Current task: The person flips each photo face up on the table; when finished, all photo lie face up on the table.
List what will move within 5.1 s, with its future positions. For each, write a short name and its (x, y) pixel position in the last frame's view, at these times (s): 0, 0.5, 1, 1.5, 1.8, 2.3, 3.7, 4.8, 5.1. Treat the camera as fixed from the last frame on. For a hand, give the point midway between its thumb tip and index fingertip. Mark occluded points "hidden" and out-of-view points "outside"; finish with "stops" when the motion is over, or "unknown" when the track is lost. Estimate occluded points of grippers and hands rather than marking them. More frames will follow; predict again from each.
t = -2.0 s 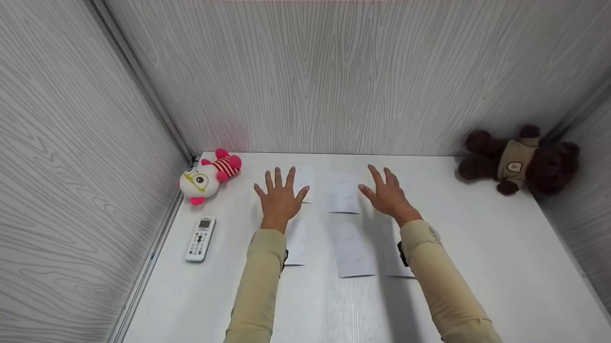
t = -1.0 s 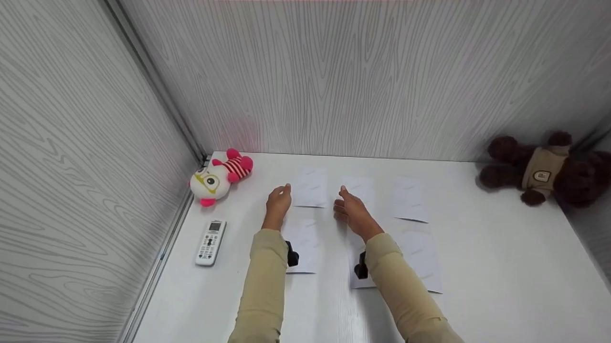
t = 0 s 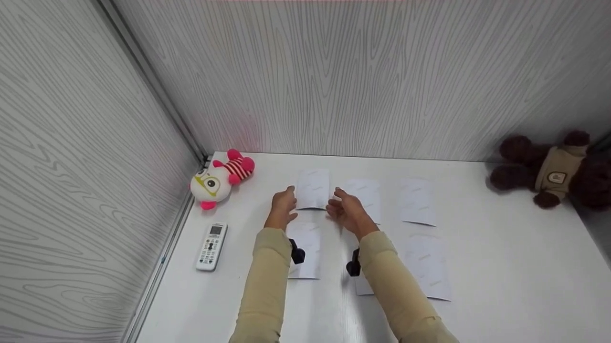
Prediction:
family photo: (312, 191) (315, 193) (321, 188) (328, 179) (328, 179) (318, 184) (316, 189) (314, 196) (310, 195)
left hand: (288, 187) (292, 190) (301, 187) (309, 184) (313, 184) (314, 173) (301, 181) (288, 195) (287, 194)
right hand: (331, 187) (325, 195) (330, 193) (337, 184) (337, 180) (322, 182) (327, 189) (327, 197) (322, 195)

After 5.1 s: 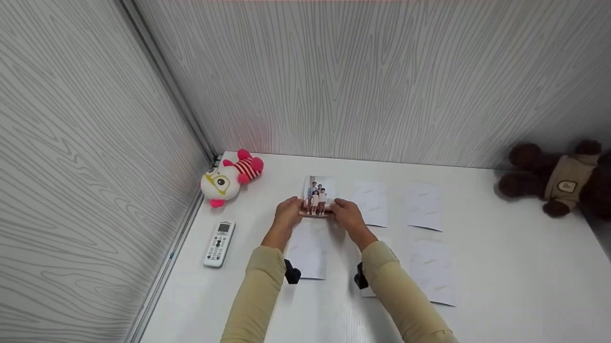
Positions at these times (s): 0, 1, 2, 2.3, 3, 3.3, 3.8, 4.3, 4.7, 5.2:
left hand: (295, 195) (308, 183) (346, 193) (349, 194) (352, 193) (355, 197) (350, 194) (358, 194) (362, 191) (355, 181)
right hand: (329, 197) (361, 186) (392, 196) (392, 197) (389, 198) (388, 195) (388, 191) (389, 188) (390, 186) (389, 181)

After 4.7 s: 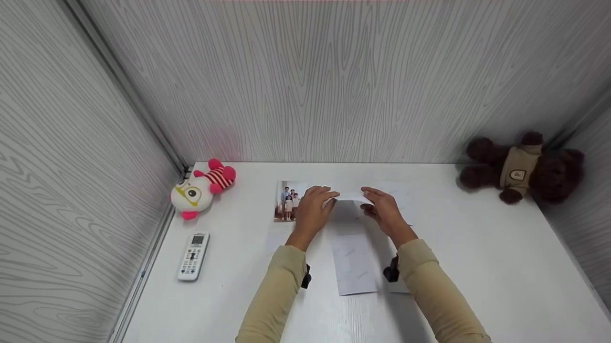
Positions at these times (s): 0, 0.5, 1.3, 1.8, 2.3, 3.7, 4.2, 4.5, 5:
left hand: (334, 192) (326, 183) (330, 189) (338, 194) (332, 193) (328, 194) (328, 192) (332, 203) (326, 206)
right hand: (360, 186) (359, 181) (360, 186) (368, 181) (373, 181) (362, 192) (355, 200) (360, 198) (357, 203)

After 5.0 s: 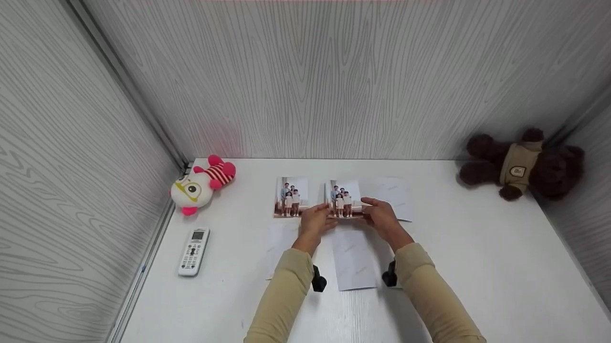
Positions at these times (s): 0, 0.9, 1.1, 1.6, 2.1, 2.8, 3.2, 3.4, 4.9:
portrait photo of a man: (395, 197) (395, 197) (395, 197) (395, 197) (395, 197) (395, 197) (395, 197) (395, 197) (399, 185)
left hand: (325, 202) (321, 197) (320, 197) (318, 196) (328, 183) (360, 183) (367, 189) (369, 191) (373, 193)
right hand: (357, 199) (353, 197) (351, 197) (355, 195) (372, 187) (414, 191) (414, 195) (413, 197) (407, 190)

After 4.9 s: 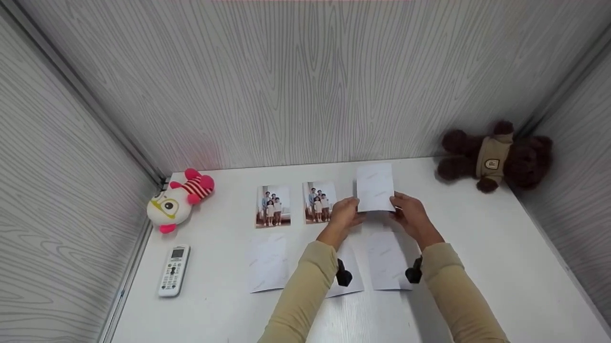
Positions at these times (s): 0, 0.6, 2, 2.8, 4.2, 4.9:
portrait photo of a man: (375, 188) (372, 193) (368, 200) (362, 201) (365, 191) (364, 201)
left hand: (353, 196) (352, 197) (351, 193) (344, 187) (347, 197) (340, 193)

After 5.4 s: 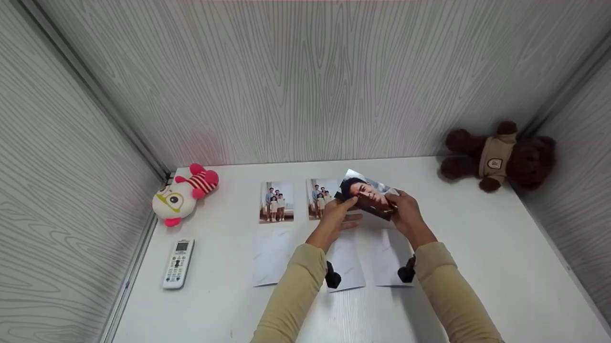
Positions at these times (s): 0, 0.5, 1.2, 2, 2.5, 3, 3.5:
left hand: (351, 194) (352, 194) (353, 187) (353, 204) (353, 199) (354, 198) (327, 195)
right hand: (383, 186) (376, 190) (374, 191) (385, 198) (385, 196) (386, 196) (390, 196)

